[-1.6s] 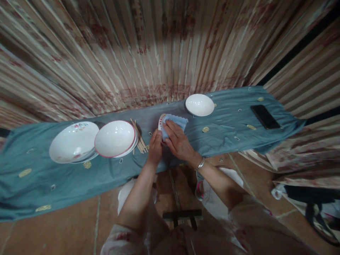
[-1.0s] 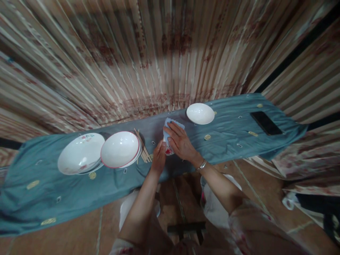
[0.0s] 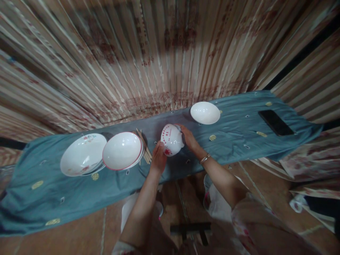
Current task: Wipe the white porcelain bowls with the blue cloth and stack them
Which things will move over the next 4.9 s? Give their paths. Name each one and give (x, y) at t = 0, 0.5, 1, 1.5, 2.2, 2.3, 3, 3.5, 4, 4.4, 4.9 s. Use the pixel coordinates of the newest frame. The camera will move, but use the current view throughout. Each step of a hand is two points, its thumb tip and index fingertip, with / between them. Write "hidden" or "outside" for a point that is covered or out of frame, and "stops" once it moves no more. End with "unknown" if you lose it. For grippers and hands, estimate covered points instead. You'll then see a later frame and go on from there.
white bowl with red dotted pattern: (172, 140) (167, 141) (165, 140) (161, 139) (161, 136) (161, 135) (165, 137) stops
blue cloth: (183, 137) (181, 137) (178, 136) (172, 143) (169, 143) (169, 141) (171, 132) (177, 134) (178, 137) (176, 140) (173, 143)
left hand: (163, 141)/(167, 141) (155, 142)/(158, 134) (153, 140)/(155, 133) (150, 140)/(155, 133) (153, 139)/(158, 137) (154, 139)/(159, 136) (159, 139)/(163, 135) (158, 138)/(163, 134) (158, 138)/(163, 135) (157, 138)/(162, 135) (155, 137)/(161, 135)
right hand: (180, 128)/(173, 126) (181, 130)/(173, 129) (176, 142)/(177, 130) (167, 155)/(174, 138) (164, 158)/(163, 142) (163, 156)/(163, 140) (172, 137)/(170, 126) (177, 133)/(174, 126) (178, 139)/(177, 128) (174, 145)/(178, 132) (169, 155)/(176, 138)

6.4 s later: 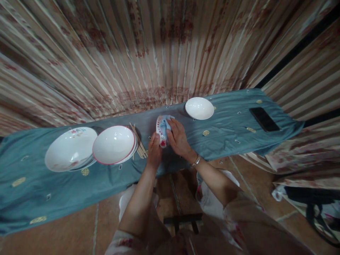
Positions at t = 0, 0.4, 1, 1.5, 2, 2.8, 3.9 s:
white bowl with red dotted pattern: hidden (167, 131) (166, 131) (167, 131) (170, 131) (179, 132) (199, 112)
blue cloth: (167, 125) (175, 122) (177, 138) (178, 144) (183, 144) hidden (207, 135)
right hand: (167, 131)/(164, 121) (176, 119)/(171, 125) (175, 130)/(176, 138) (176, 136)/(183, 144) (182, 134)/(189, 143) unknown

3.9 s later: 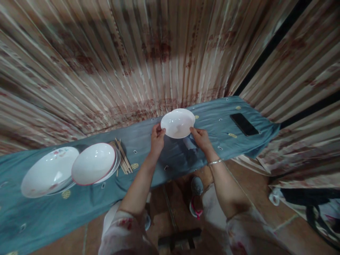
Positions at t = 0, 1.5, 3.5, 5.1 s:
white bowl with red dotted pattern: (176, 125) (181, 117) (183, 119) (183, 119)
white bowl with red rim: (93, 164) (93, 164) (98, 165) (152, 150)
blue cloth: (190, 145) (192, 140) (131, 163) (174, 153)
right hand: (190, 127)/(197, 137) (192, 120)/(198, 130) (118, 156)/(126, 154) (166, 144)/(173, 149)

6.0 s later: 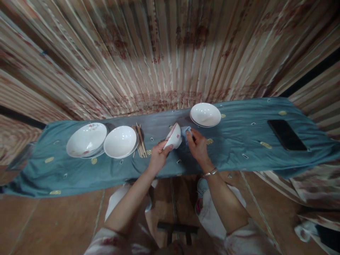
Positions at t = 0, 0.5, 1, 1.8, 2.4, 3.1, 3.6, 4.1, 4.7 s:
blue cloth: (186, 132) (181, 133) (178, 132) (169, 135) (176, 134) (166, 133) (179, 135) (185, 137) (184, 134)
right hand: (187, 132)/(185, 138) (181, 138)/(182, 126) (177, 140)/(173, 127) (170, 143)/(166, 130) (177, 134)/(173, 125) (166, 142)/(162, 130) (179, 132)/(175, 125) (184, 134)/(180, 128) (184, 129)/(180, 123)

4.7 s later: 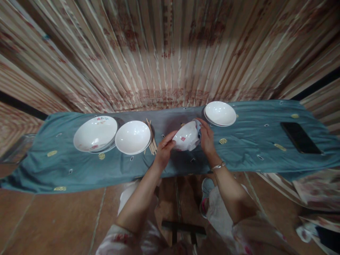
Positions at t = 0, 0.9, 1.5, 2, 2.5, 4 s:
white bowl with red rim: (186, 136) (180, 138) (181, 137) (180, 137) (183, 137) (178, 138)
blue cloth: (200, 131) (187, 129) (194, 134) (195, 138) (197, 132) (192, 137)
left hand: (177, 142)/(177, 133) (173, 136)/(173, 138) (170, 136)/(170, 139) (170, 135)/(171, 139) (171, 135)/(172, 137) (167, 132)/(166, 136)
right hand: (200, 126)/(195, 120) (190, 131)/(184, 121) (195, 131)/(190, 124) (196, 132)/(191, 128) (199, 127)/(194, 124) (194, 131)/(187, 127)

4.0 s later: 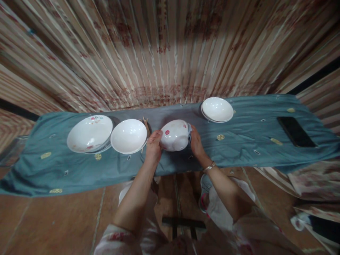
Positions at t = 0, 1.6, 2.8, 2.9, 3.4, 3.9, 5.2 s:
white bowl with red rim: (175, 135) (174, 130) (167, 130) (167, 130) (168, 129) (173, 128) (181, 133)
blue cloth: (190, 134) (191, 137) (178, 140) (177, 140) (176, 137) (175, 135) (184, 125)
left hand: (163, 130)/(162, 134) (159, 130)/(165, 125) (155, 129)/(160, 123) (155, 129)/(160, 123) (160, 127)/(165, 122) (168, 128)/(169, 128) (176, 134)/(176, 135)
right hand: (191, 128)/(184, 124) (192, 128)/(186, 123) (176, 148)/(182, 133) (175, 148)/(181, 133) (173, 150)/(172, 135) (173, 147)/(167, 134) (185, 130)/(180, 117)

